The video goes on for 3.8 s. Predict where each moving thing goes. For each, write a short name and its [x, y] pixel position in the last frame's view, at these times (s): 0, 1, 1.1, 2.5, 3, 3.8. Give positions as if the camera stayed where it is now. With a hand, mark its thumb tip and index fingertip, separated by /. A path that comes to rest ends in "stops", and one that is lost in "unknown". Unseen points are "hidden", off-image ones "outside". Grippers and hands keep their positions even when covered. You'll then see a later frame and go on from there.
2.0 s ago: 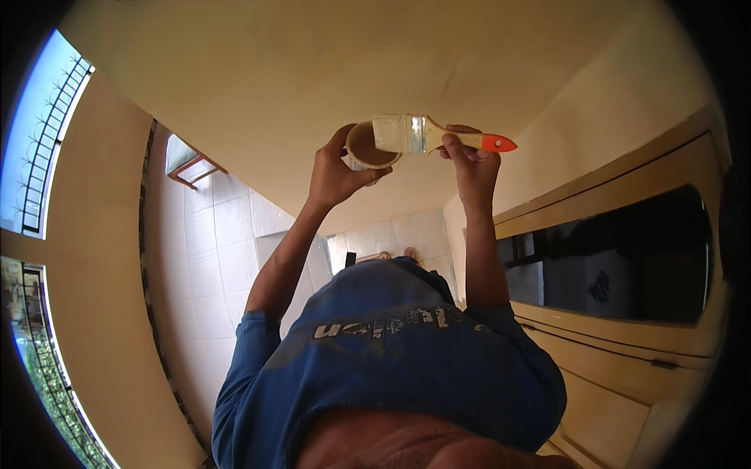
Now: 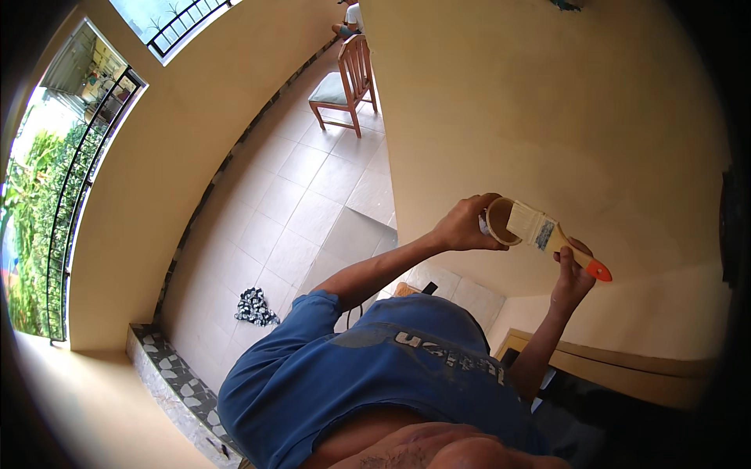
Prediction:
left hand: [502, 249]/[503, 200] [504, 246]/[506, 198] [503, 245]/[506, 197] [503, 240]/[506, 196] [512, 236]/[517, 189] [509, 234]/[513, 192]

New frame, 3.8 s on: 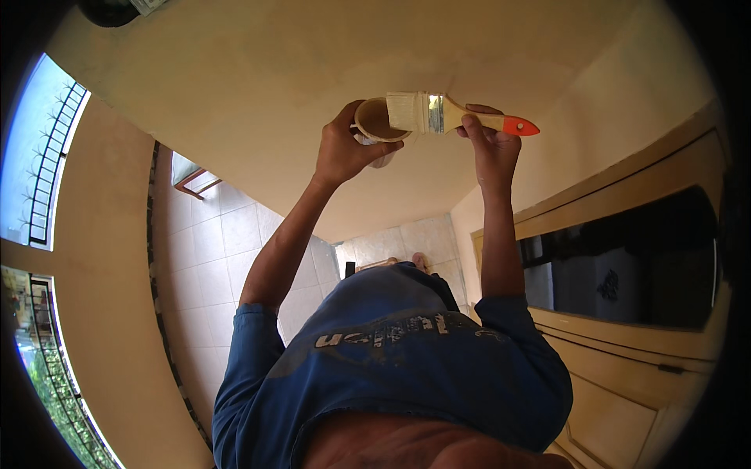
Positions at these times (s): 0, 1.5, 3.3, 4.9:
small plastic paint cup: [381, 124] [376, 124] [370, 132] [367, 136]
paintbrush with orange-tipped handle: [460, 117] hidden hidden outside
left hand: [400, 144]/[373, 104] [391, 139]/[365, 107] [385, 144]/[359, 118] [382, 147]/[356, 122]

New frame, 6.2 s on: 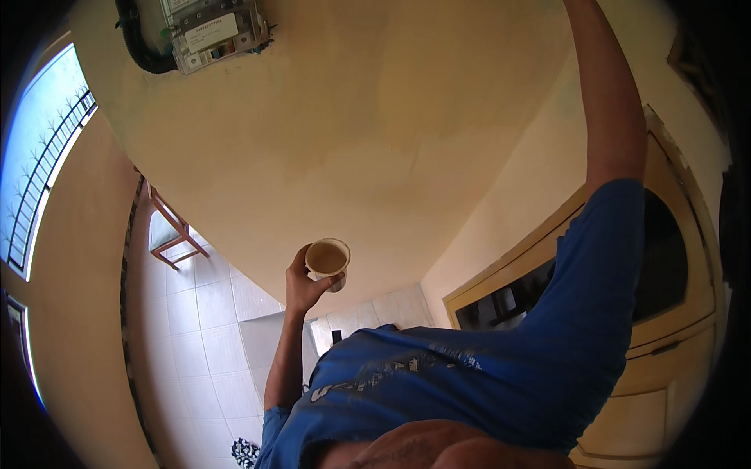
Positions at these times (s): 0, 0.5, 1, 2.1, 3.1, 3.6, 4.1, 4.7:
paintbrush with orange-tipped handle: hidden [418, 90] [406, 153] hidden [400, 105] [407, 115] [413, 125] [404, 102]

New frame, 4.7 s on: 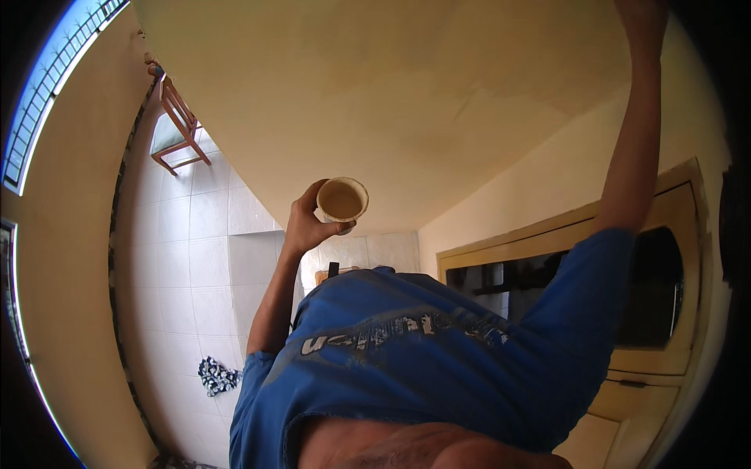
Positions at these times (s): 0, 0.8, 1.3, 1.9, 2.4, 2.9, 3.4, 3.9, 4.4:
paintbrush with orange-tipped handle: [481, 44] [478, 3] [469, 19] [459, 38] [460, 43] [461, 49] [461, 22] [459, 38] [457, 54]
right hand: outside [477, 10]/outside unknown

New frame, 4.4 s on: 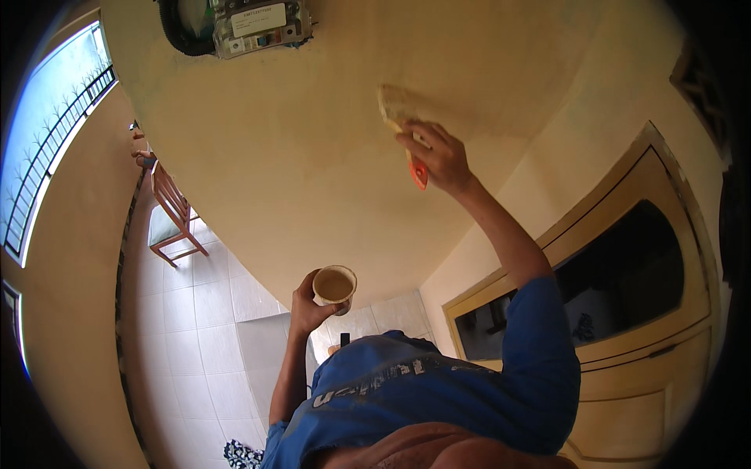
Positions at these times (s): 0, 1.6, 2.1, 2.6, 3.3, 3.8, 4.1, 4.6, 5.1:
paintbrush with orange-tipped handle: [404, 135] [383, 223] [346, 259] [340, 265] [361, 255] [374, 250] [382, 249] [374, 252] [366, 252]
right hand: [413, 148]/[401, 140] [379, 230]/[376, 221] [343, 269]/[342, 259] [336, 276]/[336, 267] [356, 260]/[356, 254] [376, 252]/[373, 242] [390, 249]/[388, 238] [384, 253]/[382, 243] [374, 252]/[371, 243]

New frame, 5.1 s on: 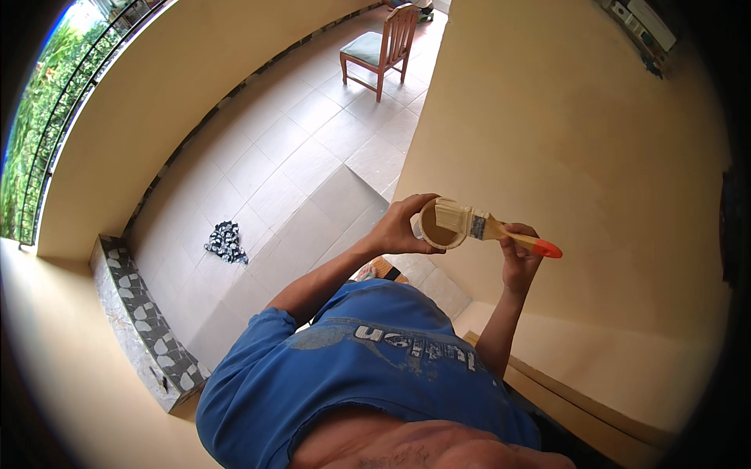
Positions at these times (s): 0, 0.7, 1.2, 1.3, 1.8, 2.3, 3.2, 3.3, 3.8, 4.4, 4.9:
small plastic paint cup: [442, 224] [441, 225] [443, 220] [442, 219] [444, 218] [444, 222] [446, 216] [447, 214] [455, 211] [459, 206] [461, 209]
left hand: [440, 252]/[441, 197] [439, 250]/[438, 199] [440, 246]/[439, 194] [440, 245]/[441, 192] [441, 244]/[442, 192] [441, 248]/[446, 196] [441, 243]/[452, 192] [442, 241]/[455, 191] [447, 236]/[465, 189] [450, 233]/[468, 185] [452, 235]/[474, 190]

